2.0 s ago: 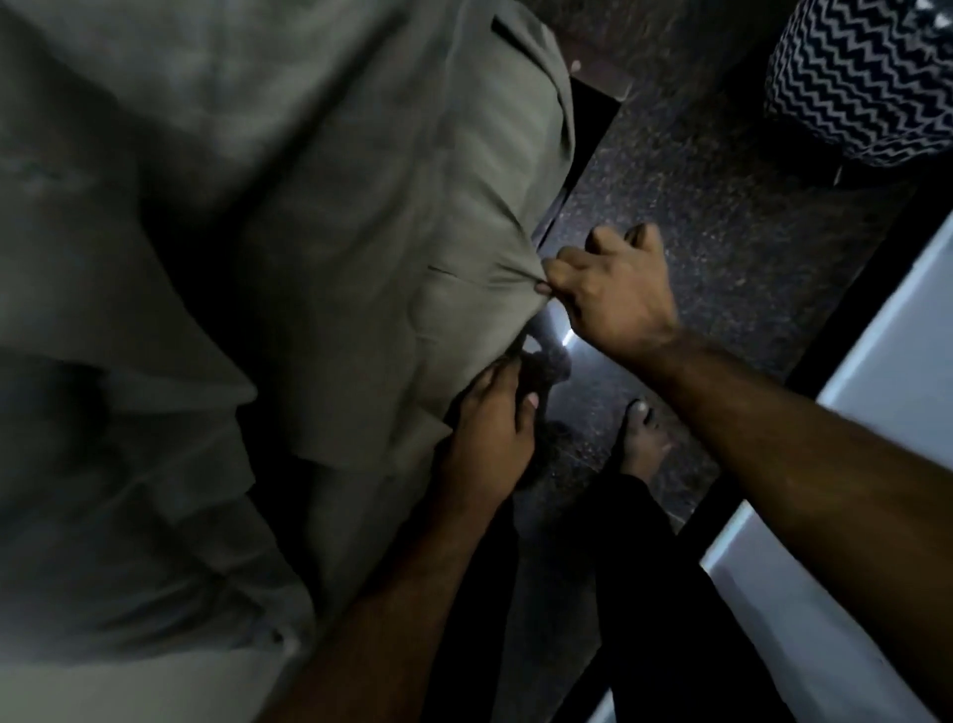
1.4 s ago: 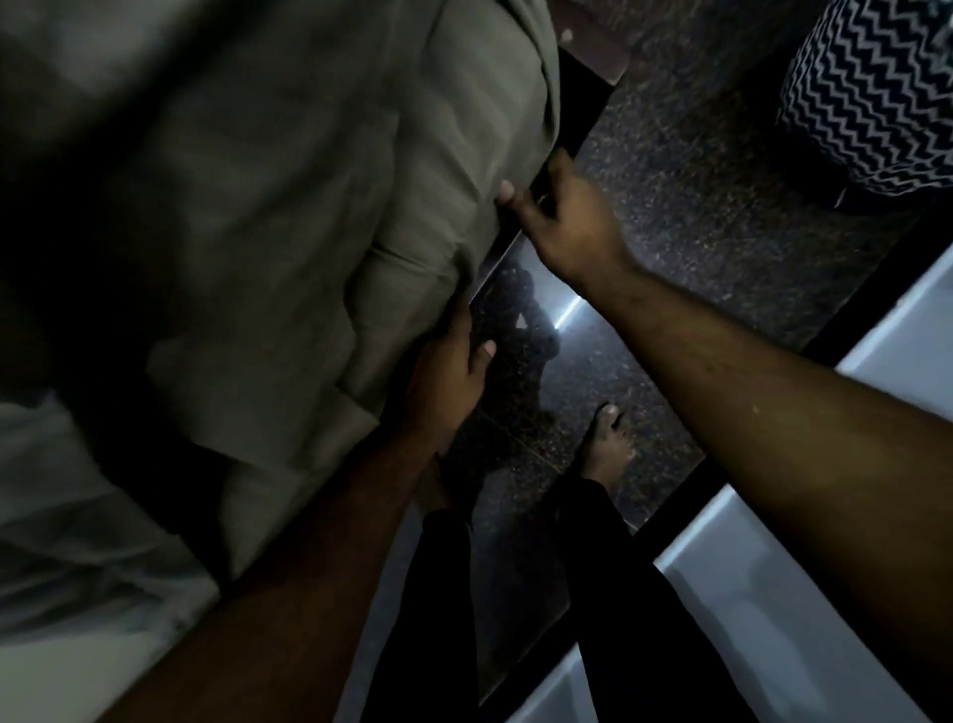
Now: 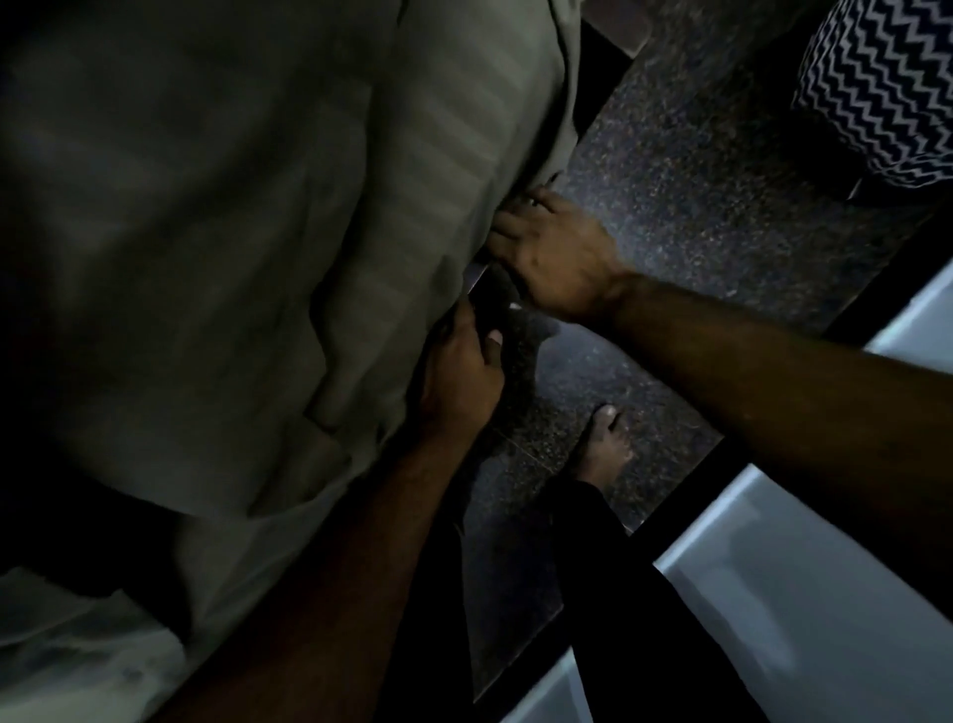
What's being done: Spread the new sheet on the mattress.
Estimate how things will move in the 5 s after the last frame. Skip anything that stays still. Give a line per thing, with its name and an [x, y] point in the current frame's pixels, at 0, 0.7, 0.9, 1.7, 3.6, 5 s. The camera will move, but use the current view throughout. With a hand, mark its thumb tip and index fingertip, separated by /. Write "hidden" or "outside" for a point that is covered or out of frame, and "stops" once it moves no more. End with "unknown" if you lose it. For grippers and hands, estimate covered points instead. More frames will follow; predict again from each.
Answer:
olive green striped bedsheet: [424, 224] [416, 188] [405, 192] outside [491, 199] outside
pillow in olive green pillowcase: [186, 209] [186, 209] [186, 209] [186, 209] [186, 209] outside
left hand: [495, 330]/[455, 277] [508, 301]/[457, 253] [524, 278]/[483, 219] [540, 86]/outside outside unknown
right hand: [503, 261]/[493, 242] [538, 207]/[527, 190] [530, 215]/[525, 202] [548, 167]/[549, 108] [543, 229]/[554, 138] outside

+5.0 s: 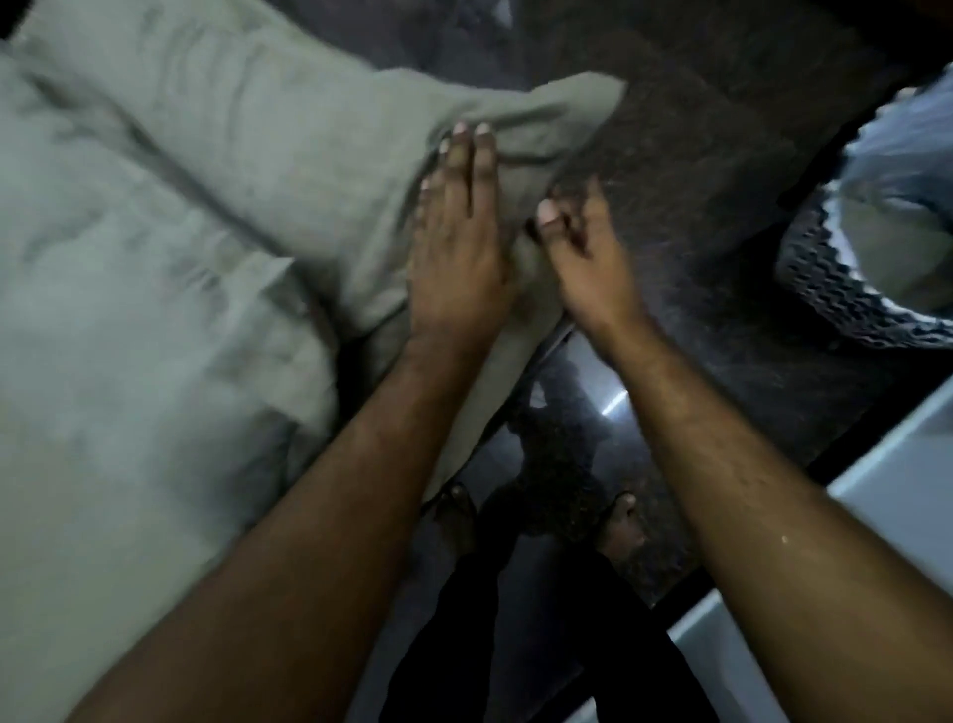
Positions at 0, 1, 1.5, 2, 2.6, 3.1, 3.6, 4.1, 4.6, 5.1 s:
olive green striped bedsheet: [74, 581] [74, 581] [74, 581] [359, 166] [381, 224] [371, 220] [364, 221] [370, 211] [391, 242] [385, 220]
pillow in olive green pillowcase: [298, 142] [160, 181] [184, 123] [305, 193] stops
left hand: [506, 221]/[469, 131] [301, 372]/[272, 329] [362, 207]/[305, 226] [455, 105]/[426, 122] [504, 148]/[464, 169] [513, 145]/[471, 187] [447, 164]/[456, 195] [450, 185]/[467, 180] [545, 202]/[497, 222] [454, 208]/[494, 213]
right hand: [535, 208]/[578, 184] [326, 366]/[339, 348] [402, 244]/[406, 246] [416, 97]/[412, 99] [409, 95]/[424, 102] [422, 77]/[404, 74] [458, 132]/[429, 154] [463, 173]/[449, 159] [447, 164]/[441, 163] [418, 139]/[434, 159]

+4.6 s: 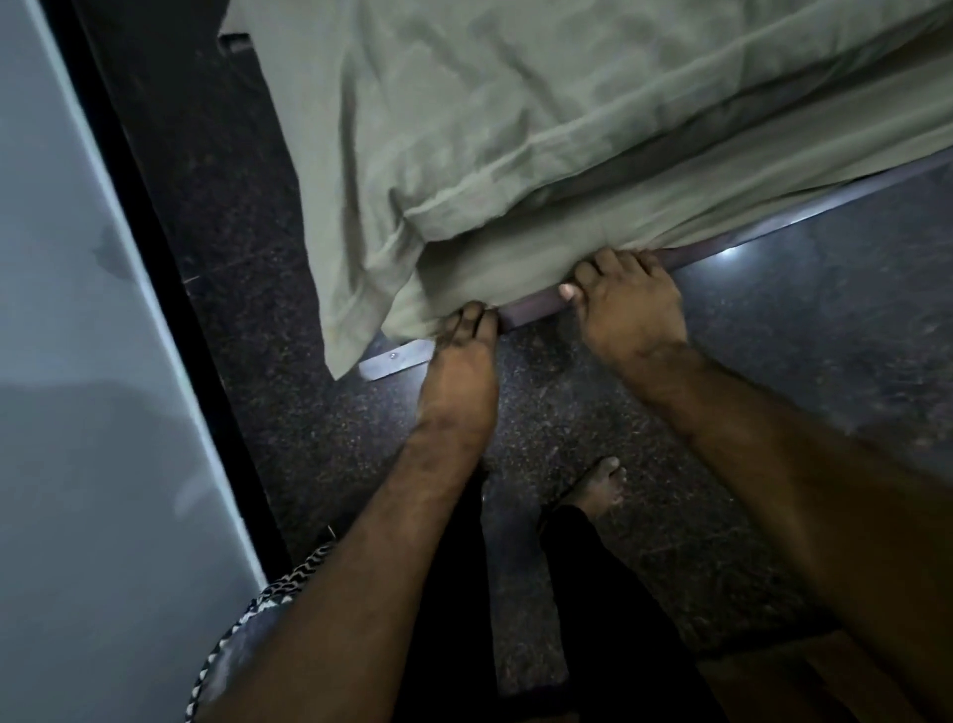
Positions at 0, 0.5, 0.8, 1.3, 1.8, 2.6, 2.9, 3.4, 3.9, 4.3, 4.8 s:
olive green striped bedsheet: [625, 209] [646, 214] [660, 201] [686, 180] [706, 167] [698, 168] [741, 144] [809, 131] [921, 101] [939, 88] [923, 75]
left hand: [466, 363]/[485, 310] [513, 271]/[487, 310] [528, 277]/[511, 285] [620, 277]/[603, 276] [635, 212]/[609, 258] [747, 242]/[716, 238] [742, 198]/[699, 223] [835, 184]/[800, 186] [920, 212]/[916, 159] outside/[947, 150] outside/[898, 159]
right hand: [572, 288]/[589, 285] [607, 266]/[591, 278] [616, 283]/[602, 269] [624, 274]/[635, 267] [742, 242]/[730, 207] [736, 246]/[730, 223] [736, 213]/[741, 212] [904, 193]/[919, 138] outside outside outside/[952, 136]

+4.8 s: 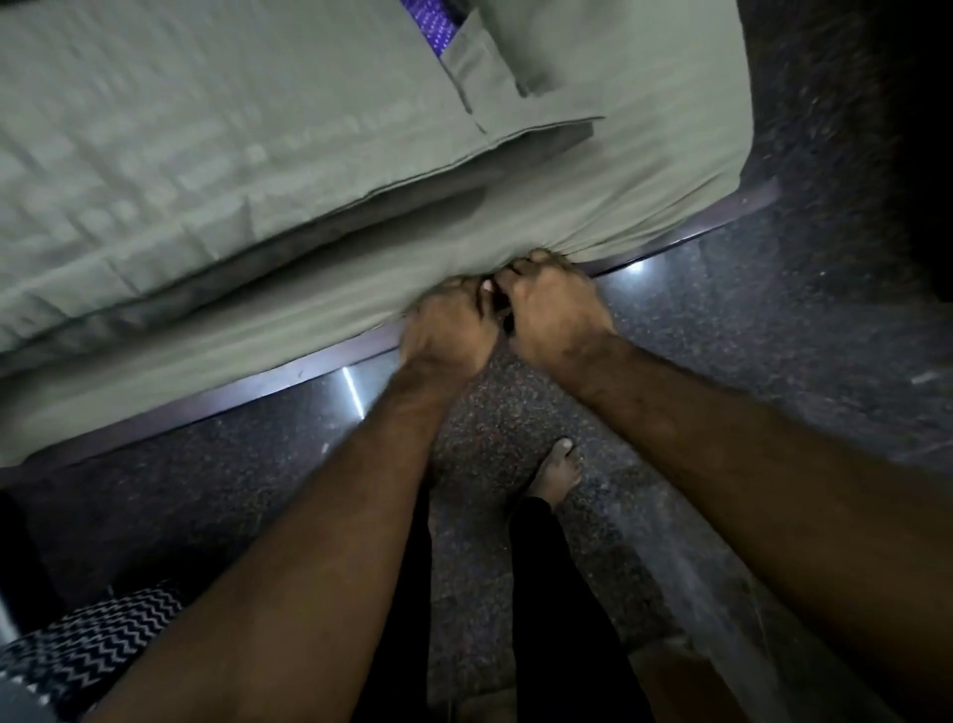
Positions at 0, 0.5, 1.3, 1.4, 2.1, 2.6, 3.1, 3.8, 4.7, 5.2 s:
olive green striped bedsheet: [506, 216] [534, 213] [583, 168] [583, 169] [596, 143] [560, 146] [533, 139] [555, 127] [565, 92] [562, 65]
left hand: [484, 283]/[472, 297] [444, 236]/[472, 269] [487, 348]/[462, 362] [460, 399]/[443, 382] [480, 239]/[491, 278] [591, 315]/[594, 271] [644, 263]/[630, 214] [635, 228]/[623, 254] [641, 220]/[622, 186] [649, 218]/[627, 131]
right hand: [500, 305]/[502, 284] [534, 296]/[507, 290] [531, 302]/[544, 273] [541, 305]/[544, 275] [599, 259]/[596, 238] [651, 263]/[652, 221] [641, 252]/[645, 227] [648, 225]/[648, 236] [658, 220]/[662, 151] [680, 205]/[657, 137]

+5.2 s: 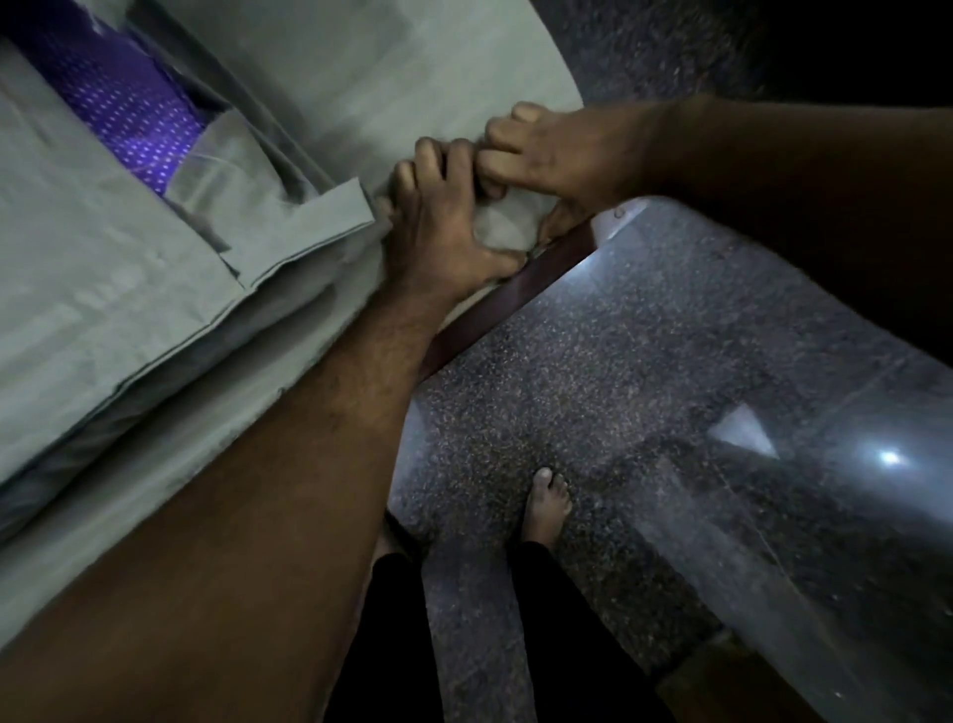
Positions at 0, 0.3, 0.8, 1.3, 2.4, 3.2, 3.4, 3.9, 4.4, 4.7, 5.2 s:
olive green striped bedsheet: [417, 104] [405, 72] [431, 159] outside stops
pillow in olive green pillowcase: [82, 283] [82, 283] [82, 283] [82, 283] [82, 283] [82, 283] [82, 283] [82, 283] [82, 283] [82, 283] outside
left hand: [525, 257]/[472, 174] [530, 266]/[467, 177] [405, 351]/[371, 286] [192, 507]/[159, 446] unknown

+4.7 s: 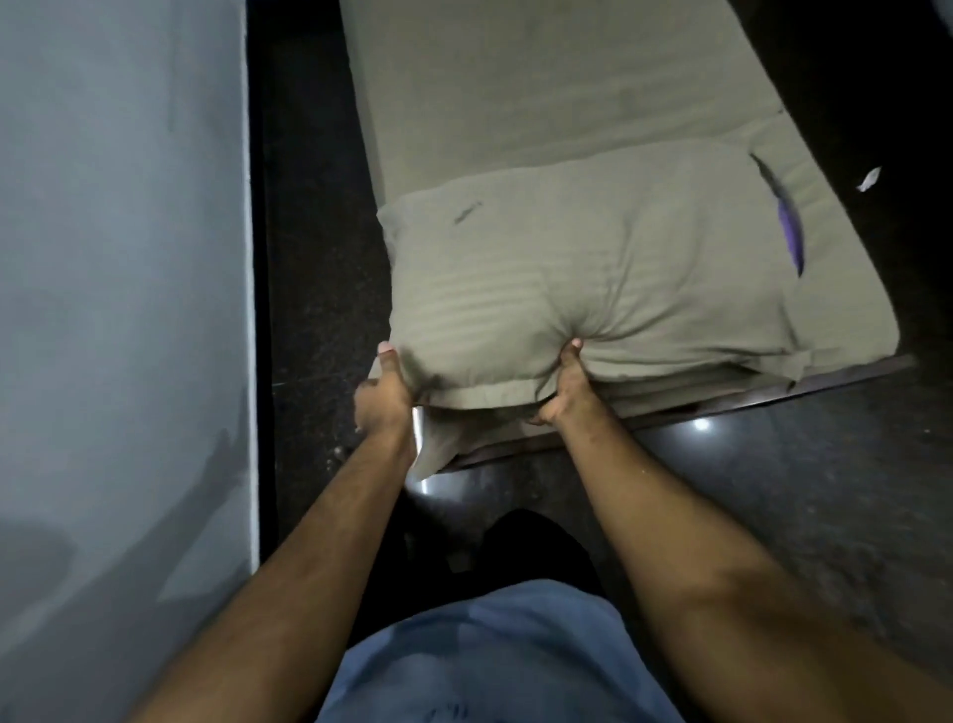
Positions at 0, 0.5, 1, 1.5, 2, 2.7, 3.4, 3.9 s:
pillow in olive green pillowcase: [640, 400] [574, 286] [364, 134] outside outside outside outside outside
pillow in olive green pillowcase: [588, 268] [470, 158] outside outside outside outside outside outside
left hand: [385, 339]/[408, 379] [274, 196]/[362, 224] outside outside outside outside outside outside
right hand: [577, 332]/[536, 356] [484, 178]/[477, 203] outside outside outside outside outside outside

